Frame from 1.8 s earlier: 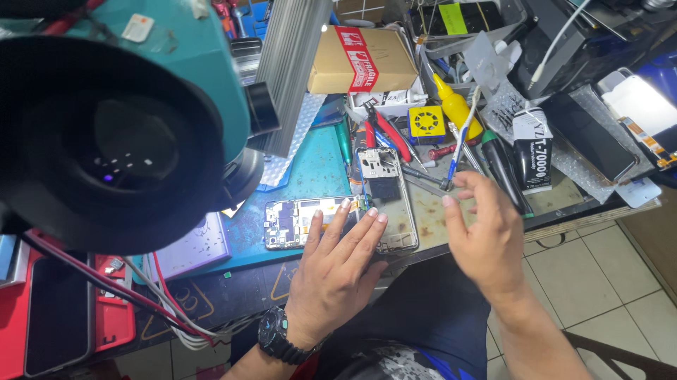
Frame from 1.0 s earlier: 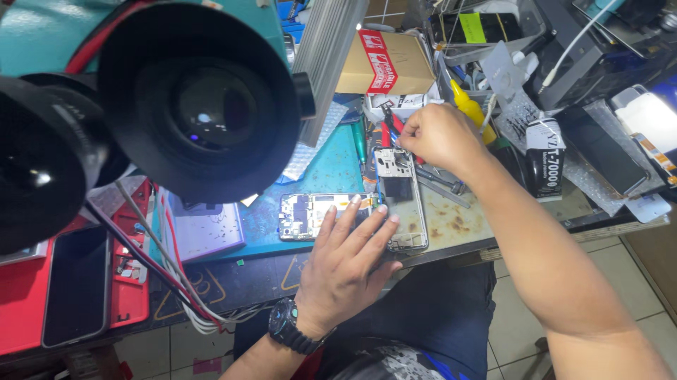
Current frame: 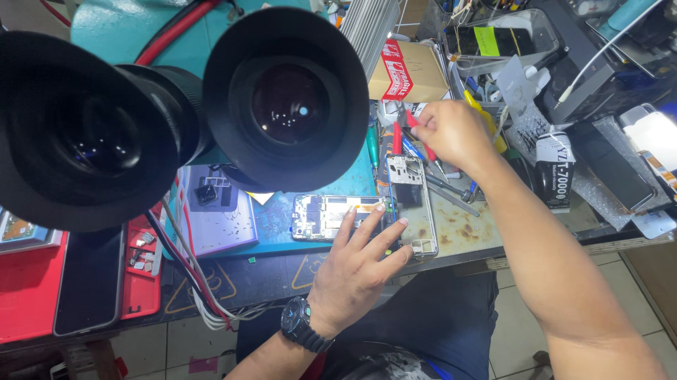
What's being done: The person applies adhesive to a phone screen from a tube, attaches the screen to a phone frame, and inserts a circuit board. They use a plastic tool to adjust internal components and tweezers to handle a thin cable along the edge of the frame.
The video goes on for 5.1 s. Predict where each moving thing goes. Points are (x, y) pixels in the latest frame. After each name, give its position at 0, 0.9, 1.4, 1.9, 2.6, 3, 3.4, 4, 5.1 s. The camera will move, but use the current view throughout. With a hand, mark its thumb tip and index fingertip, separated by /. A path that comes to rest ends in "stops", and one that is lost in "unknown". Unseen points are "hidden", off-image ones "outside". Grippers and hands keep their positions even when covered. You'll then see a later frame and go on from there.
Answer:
red-handled cutting pliers: (404, 126) (438, 103) stops
syringe with blue and white label: (413, 151) (406, 137) (432, 105) (489, 177) (466, 246) (477, 262) (539, 272) (529, 284) (487, 360)
small syringe needle tip: hidden hidden hidden (448, 210) (418, 262) (409, 264) (432, 248) (461, 228) (461, 228)
left hand: (388, 264)/(406, 250) (388, 266)/(406, 248) (395, 268)/(407, 247) (396, 263)/(403, 238) (410, 266)/(401, 248) (404, 266)/(400, 262) (447, 249)/(446, 243) (491, 303)/(501, 260) (494, 376)/(497, 353)
right hand: (417, 131)/(425, 124) (402, 143)/(406, 130) (438, 108)/(435, 102) (510, 173)/(493, 170) (485, 255)/(472, 236) (497, 271)/(486, 254) (555, 282)/(536, 265) (540, 295)/(519, 275) (524, 317)/(508, 349)

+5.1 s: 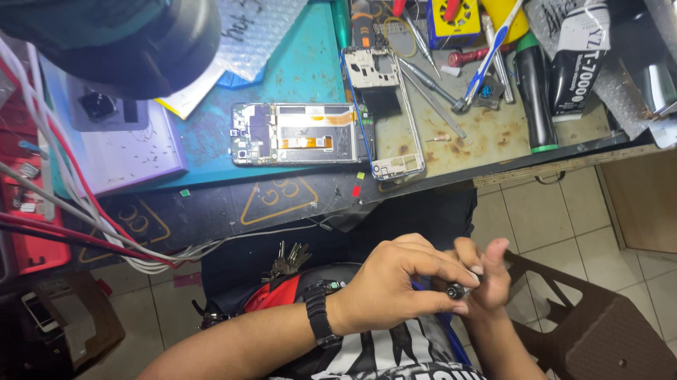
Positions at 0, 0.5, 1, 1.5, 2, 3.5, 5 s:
syringe with blue and white label: (455, 288) (452, 283) (426, 251) (330, 218) (333, 226) (336, 234) (339, 232)
long metal tweezers: (436, 108) (436, 108) (436, 108) (436, 108) (436, 108) (452, 76) (494, 270)
left hand: (461, 313)/(469, 289) (459, 302)/(466, 279) (438, 273)/(443, 244) (340, 240)/(343, 204) (344, 247)/(345, 210) (346, 260)/(347, 220) (347, 257)/(353, 212)
right hand: (504, 242)/(479, 273) (478, 264)/(449, 269) (429, 263)/(412, 235) (427, 261)/(420, 237) (421, 256)/(413, 240) (465, 92)/(480, 91) (445, 251)/(468, 232)

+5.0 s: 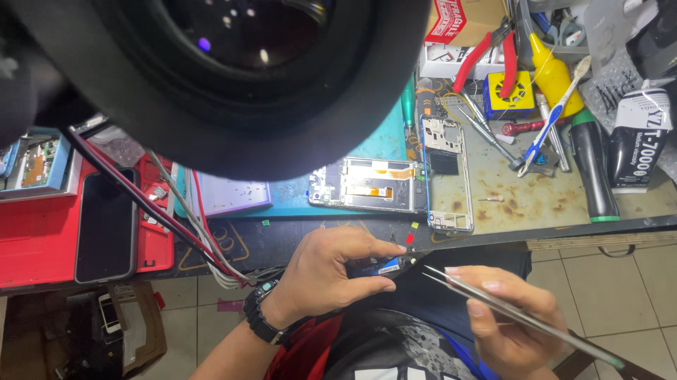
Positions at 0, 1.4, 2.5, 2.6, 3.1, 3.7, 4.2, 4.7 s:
syringe with blue and white label: (385, 267) (389, 268) (388, 268) (388, 267) (388, 267) (389, 261) (504, 141) (500, 119)
long metal tweezers: (529, 320) (503, 325) (500, 322) (497, 319) (497, 321) (523, 334) (648, 369) (670, 377)
left hand: (390, 290)/(399, 251) (395, 292)/(402, 253) (394, 291)/(403, 251) (393, 291)/(402, 251) (393, 292)/(402, 252) (393, 288)/(401, 251) (517, 165)/(533, 141) (502, 122)/(535, 111)
right hand: (480, 297)/(503, 281) (455, 300)/(478, 290) (458, 301)/(482, 291) (458, 301)/(482, 291) (457, 301)/(481, 291) (491, 317)/(526, 307) (603, 320)/(637, 324) (608, 323)/(653, 328)

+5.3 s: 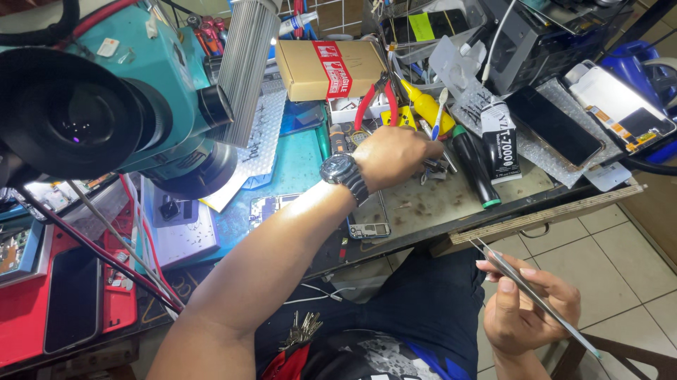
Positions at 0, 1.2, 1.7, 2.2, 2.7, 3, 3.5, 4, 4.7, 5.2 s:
long metal tweezers: (534, 297) (469, 210) (469, 208) (463, 207) (462, 205) (464, 207) (481, 239) (439, 243) (428, 247) (426, 246)
blue-edged phone frame: (367, 203) (359, 199) (360, 200) (363, 216) (360, 218) (361, 220) (371, 226) (363, 234) stops
left hand: (421, 167)/(436, 154) (355, 250)/(357, 229) (356, 249)/(353, 228) (351, 269)/(346, 248) (344, 270)/(339, 251) (344, 272)/(339, 253) (345, 275)/(343, 257) (340, 275)/(340, 265) (330, 284)/(331, 278) (333, 282)/(332, 278)
right hand: (508, 273)/(532, 270) (449, 197)/(458, 192) (451, 194)/(460, 190) (446, 196)/(455, 191) (445, 194)/(455, 191) (448, 194)/(458, 192) (456, 226)/(468, 216) (417, 236)/(428, 225) (404, 240)/(419, 231) (400, 239)/(416, 229)

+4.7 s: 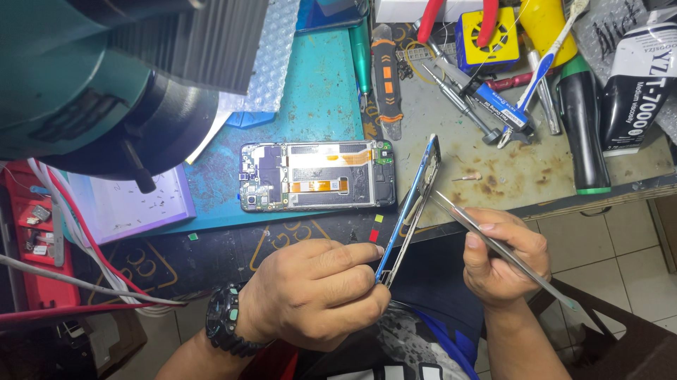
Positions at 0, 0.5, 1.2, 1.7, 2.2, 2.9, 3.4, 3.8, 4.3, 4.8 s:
long metal tweezers: (505, 251) (503, 249) (515, 264) (509, 274) (498, 276) (483, 269) stops
blue-edged phone frame: (409, 211) (410, 211) (416, 206) (426, 206) (419, 214) (414, 211) stops
left hand: (373, 298)/(377, 293) (378, 296)/(378, 293) (376, 278)/(380, 274) (353, 254)/(355, 244) (360, 261)/(357, 258) (356, 262)/(356, 256) (353, 259)/(354, 255) stops
right hand: (471, 230)/(496, 224) (466, 228)/(493, 220) (486, 246)/(515, 237) (484, 254)/(513, 246) (470, 252)/(498, 245) (450, 239)/(479, 242) (448, 237)/(477, 240) stops

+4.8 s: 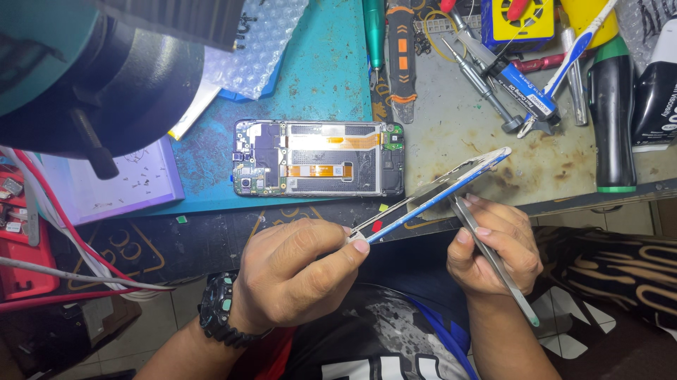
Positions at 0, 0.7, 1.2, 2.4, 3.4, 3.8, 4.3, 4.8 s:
right hand: (461, 225)/(491, 227) (460, 226)/(491, 229) (462, 225)/(493, 227) (456, 233)/(487, 236) stops

